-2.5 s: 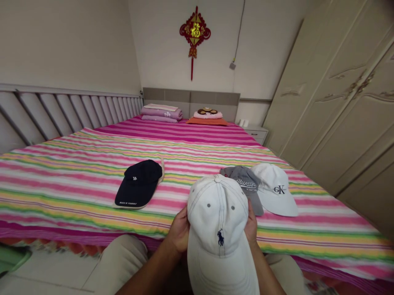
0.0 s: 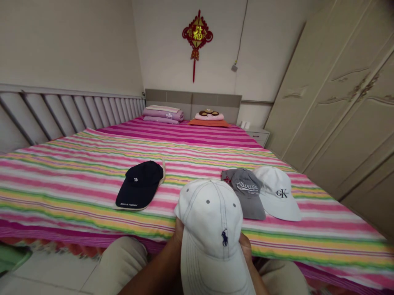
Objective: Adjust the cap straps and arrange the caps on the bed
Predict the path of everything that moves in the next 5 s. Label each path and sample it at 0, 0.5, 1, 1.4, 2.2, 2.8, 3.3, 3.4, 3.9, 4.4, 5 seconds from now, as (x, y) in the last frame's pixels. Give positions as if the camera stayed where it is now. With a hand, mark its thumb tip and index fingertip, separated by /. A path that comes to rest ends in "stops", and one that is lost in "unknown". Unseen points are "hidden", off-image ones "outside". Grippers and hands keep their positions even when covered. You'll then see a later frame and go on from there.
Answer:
white cap with polo logo: hidden hidden (225, 229) (220, 233) (221, 232) (215, 230) (207, 220) (204, 214) (206, 185) (207, 182) (209, 186)

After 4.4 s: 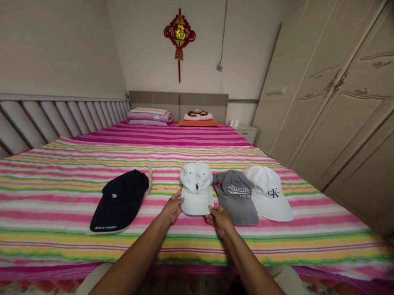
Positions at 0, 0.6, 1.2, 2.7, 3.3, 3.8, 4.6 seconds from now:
white cap with polo logo: (197, 189) (199, 193) (199, 195) (199, 197) stops
dark navy cap: (120, 199) (120, 199) (120, 199) (120, 199) (120, 199) (121, 201) (110, 201)
left hand: (185, 199)/(183, 189) (187, 202)/(186, 194) (187, 206)/(188, 198) (190, 215)/(186, 206) (161, 244)/(163, 234) (111, 230)/(110, 232) (103, 230)/(103, 232)
right hand: (208, 204)/(207, 206) (210, 210)/(216, 209) (212, 210)/(217, 212) (212, 219)/(214, 226) (196, 244)/(200, 252) stops

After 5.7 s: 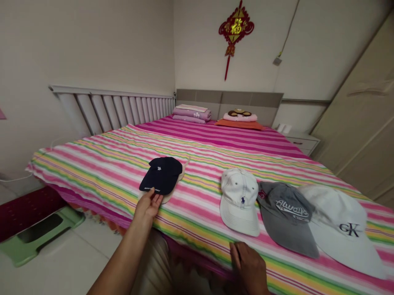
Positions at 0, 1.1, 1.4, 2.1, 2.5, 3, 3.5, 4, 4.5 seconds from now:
dark navy cap: (161, 175) (223, 239) (229, 258) (231, 272) (236, 286) outside outside outside outside
left hand: (154, 189)/(152, 187) (196, 251)/(199, 243) (198, 252)/(202, 238) (190, 238)/(192, 231) (193, 235)/(199, 232) (213, 237)/(214, 233) (219, 237)/(222, 227) (247, 260)/(246, 256) (244, 262)/(242, 253)
right hand: (233, 245)/(235, 253) (263, 233)/(250, 219) (262, 249)/(251, 239) (281, 287)/(259, 250) outside/(280, 277) outside/(280, 291) (300, 265)/(286, 264) (244, 255)/(250, 263) (252, 250)/(254, 268)

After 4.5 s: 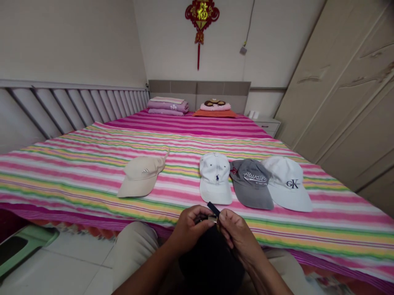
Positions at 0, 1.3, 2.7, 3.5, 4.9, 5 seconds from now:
left hand: (214, 222)/(213, 217) (209, 221)/(208, 214) (211, 226)/(212, 219) (211, 225)/(212, 217) (210, 226)/(209, 208) (209, 226)/(208, 207)
right hand: (219, 211)/(222, 225) (221, 216)/(224, 231) (215, 218)/(220, 228) (218, 218)/(220, 227) (215, 224)/(221, 226) (214, 228)/(221, 228)

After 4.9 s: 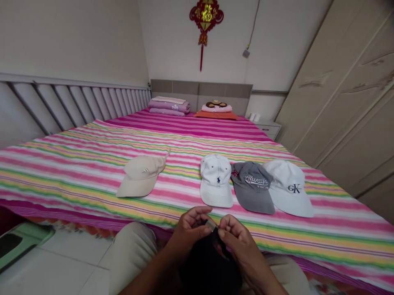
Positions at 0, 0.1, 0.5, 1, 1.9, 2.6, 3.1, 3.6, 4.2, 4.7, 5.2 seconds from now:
dark navy cap: (208, 262) (208, 262) (208, 265) (206, 262) (205, 272) (204, 268) (202, 273) (200, 271) (201, 268) (199, 270) (198, 263)
left hand: (211, 230)/(210, 211) (210, 230)/(209, 210) (212, 235)/(212, 210) (208, 229)/(206, 211) (210, 237)/(211, 217) (208, 234)/(205, 217) (208, 240)/(207, 220) (205, 228)/(207, 222) (197, 221)/(194, 214) (209, 229)/(204, 242) (195, 219)/(193, 229)
right hand: (216, 228)/(223, 230) (216, 232)/(222, 232) (217, 228)/(226, 230) (217, 224)/(218, 233) (213, 229)/(219, 246) (210, 232)/(215, 243) (209, 230)/(216, 241) (206, 237)/(203, 233) (210, 238)/(209, 242) (206, 237)/(207, 240) (217, 239)/(215, 245)

